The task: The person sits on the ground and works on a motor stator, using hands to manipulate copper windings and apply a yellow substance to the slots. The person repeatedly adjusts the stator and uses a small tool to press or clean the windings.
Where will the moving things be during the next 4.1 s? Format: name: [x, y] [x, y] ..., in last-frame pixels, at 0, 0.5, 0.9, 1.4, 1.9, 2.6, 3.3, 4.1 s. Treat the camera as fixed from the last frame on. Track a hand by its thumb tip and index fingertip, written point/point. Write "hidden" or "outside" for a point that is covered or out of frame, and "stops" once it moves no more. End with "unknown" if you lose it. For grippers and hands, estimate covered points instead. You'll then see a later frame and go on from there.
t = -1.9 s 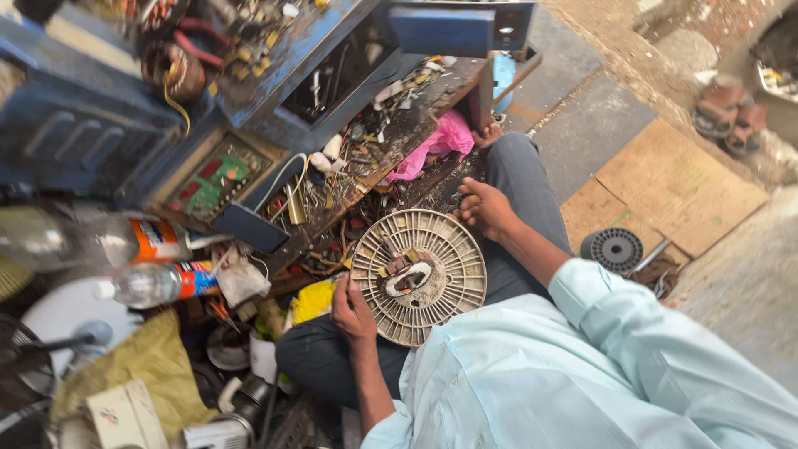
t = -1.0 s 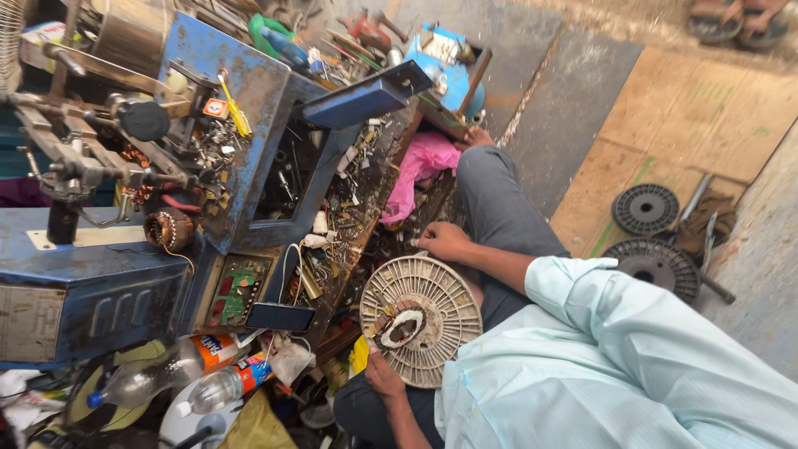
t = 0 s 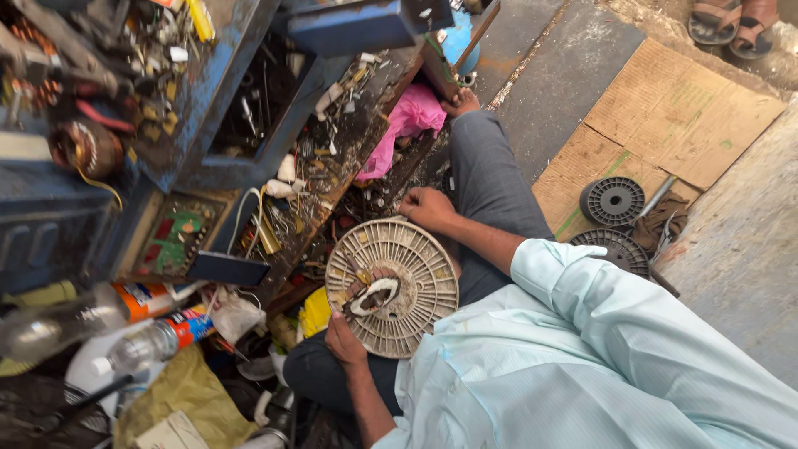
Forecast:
beige ribbed plastic spool: [391, 288] [388, 279] [378, 243] [379, 237] [374, 232] [373, 245] stops
motor stator with copper windings: [372, 293] [371, 289] [369, 259] [370, 260] [359, 245] [355, 254] stops
left hand: [336, 314]/[345, 306] [337, 317]/[350, 313] [357, 280]/[332, 272] [329, 279]/[344, 268] [336, 280]/[323, 265] [379, 257]/[365, 251] [351, 234]/[348, 234] [382, 254]/[377, 255]
right hand: [399, 208]/[406, 208] [401, 203]/[407, 207] [412, 210]/[414, 226] [421, 199]/[423, 219] [425, 189]/[425, 170] [394, 241]/[391, 230] [381, 214]/[377, 216] [330, 251]/[323, 241]

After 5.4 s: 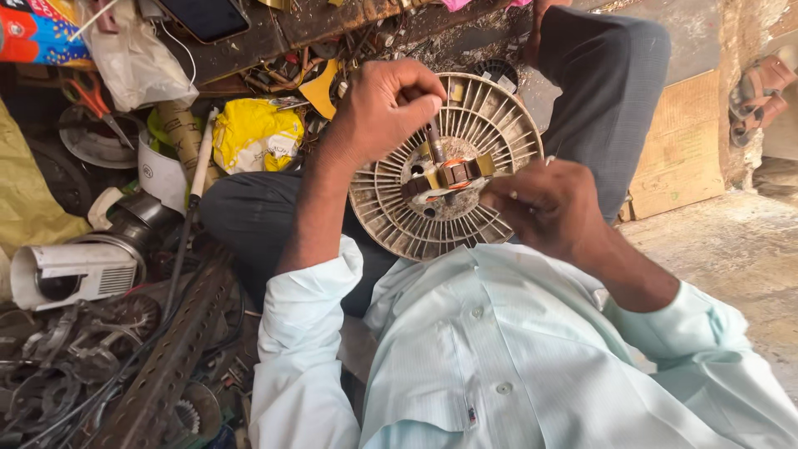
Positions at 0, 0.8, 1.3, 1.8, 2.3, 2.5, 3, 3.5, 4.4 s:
left hand: [435, 105]/[438, 100] [472, 225]/[464, 211] [456, 210]/[445, 210] [461, 125]/[445, 125] [458, 207]/[446, 206] [435, 198]/[420, 203] [452, 118]/[438, 124] [467, 213]/[462, 204] [488, 179]/[492, 162]
right hand: [485, 204]/[491, 198] [457, 155]/[461, 132] [454, 97]/[458, 86] [512, 174]/[490, 169] [443, 146]/[441, 136] [460, 120]/[465, 108] [503, 150]/[495, 153] [472, 200]/[461, 186] [568, 138]/[569, 142]

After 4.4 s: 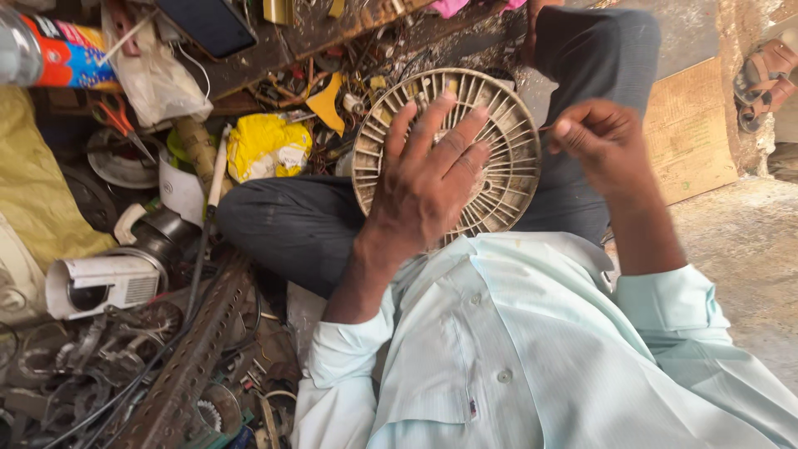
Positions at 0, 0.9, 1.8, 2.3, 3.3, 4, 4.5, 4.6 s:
motor stator with copper windings: hidden [460, 163] [448, 157] [452, 160] [434, 161] stops
left hand: [480, 168]/[482, 151] [459, 189]/[459, 165] [436, 179]/[434, 164] [446, 186]/[443, 167] [427, 132]/[420, 132] [411, 162]/[405, 163] [436, 115]/[431, 119] [461, 127]/[445, 127]
right hand: [559, 130]/[560, 134] [485, 178]/[483, 160] [473, 169]/[474, 150] [461, 138]/[438, 129] [503, 215]/[481, 202] [478, 81]/[472, 70] [496, 79]/[498, 72] [487, 79]/[487, 74]

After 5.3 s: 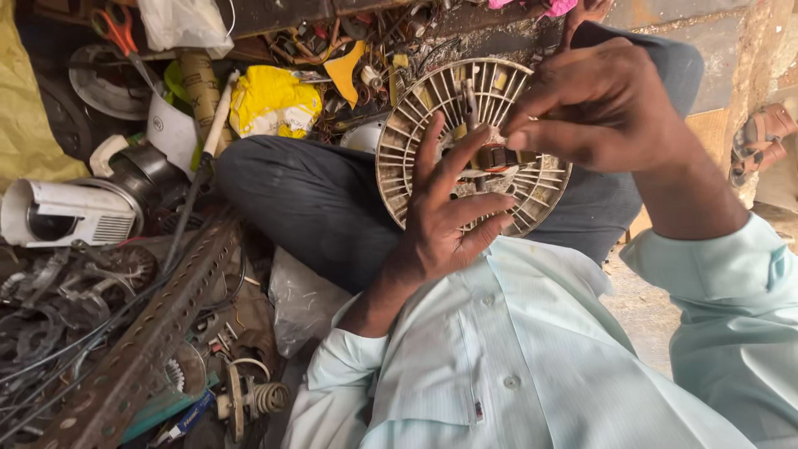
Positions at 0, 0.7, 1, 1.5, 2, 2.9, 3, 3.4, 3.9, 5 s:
left hand: [506, 213]/[503, 198] [489, 123]/[482, 111] [492, 207]/[493, 192] [480, 101]/[471, 93] [490, 126]/[475, 117] [489, 202]/[483, 184] [477, 193]/[466, 183] [478, 121]/[474, 112] [506, 109]/[494, 97] [478, 161]/[471, 159]
right hand: [523, 137]/[524, 128] [530, 193]/[511, 184] [522, 160]/[525, 152] [513, 227]/[515, 226] [538, 142]/[538, 143] [501, 176]/[511, 175] [482, 108]/[471, 107] [547, 221]/[533, 212] [539, 124]/[540, 123] [501, 80]/[500, 63]

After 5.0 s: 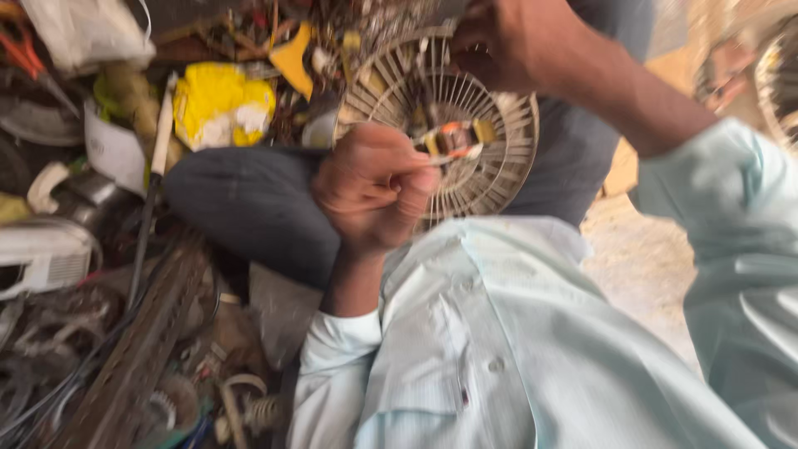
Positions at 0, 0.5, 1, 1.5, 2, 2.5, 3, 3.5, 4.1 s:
left hand: [438, 153]/[431, 152] [456, 200]/[454, 190] [441, 151]/[442, 132] [457, 84]/[440, 75] [457, 211]/[446, 205] [439, 199]/[432, 193] [456, 209]/[459, 194] [461, 119]/[439, 114] [465, 100]/[433, 93]
right hand: [456, 64]/[452, 47] [464, 127]/[468, 118] [513, 220]/[500, 210] [514, 188]/[517, 179] [450, 134]/[441, 127] [469, 90]/[460, 79] [483, 201]/[472, 187] [498, 87]/[493, 66] [504, 54]/[497, 43]

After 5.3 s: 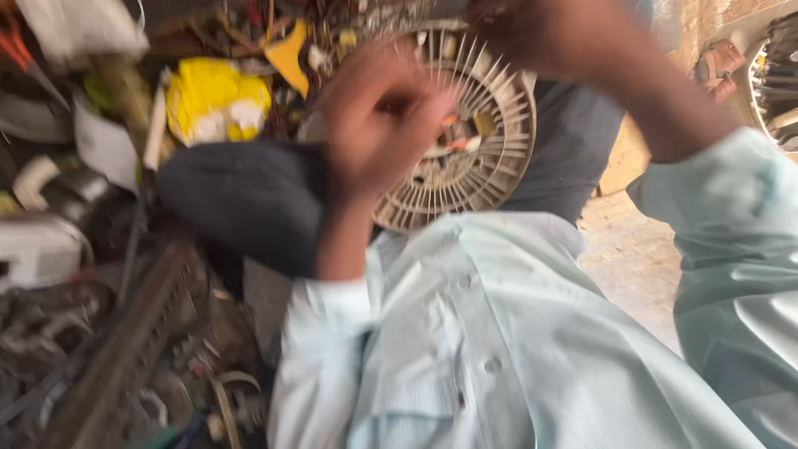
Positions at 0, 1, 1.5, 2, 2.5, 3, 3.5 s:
left hand: [444, 90]/[426, 101] [472, 199]/[467, 186] [439, 97]/[428, 96] [377, 166]/[365, 157] [254, 162]/[235, 143] [256, 176]/[204, 159] [246, 163]/[203, 154]
right hand: [468, 67]/[472, 59] [500, 148]/[490, 136] [497, 246]/[497, 240] [501, 55]/[499, 11] [575, 82]/[587, 61] [550, 71]/[552, 58] [541, 76]/[550, 52]

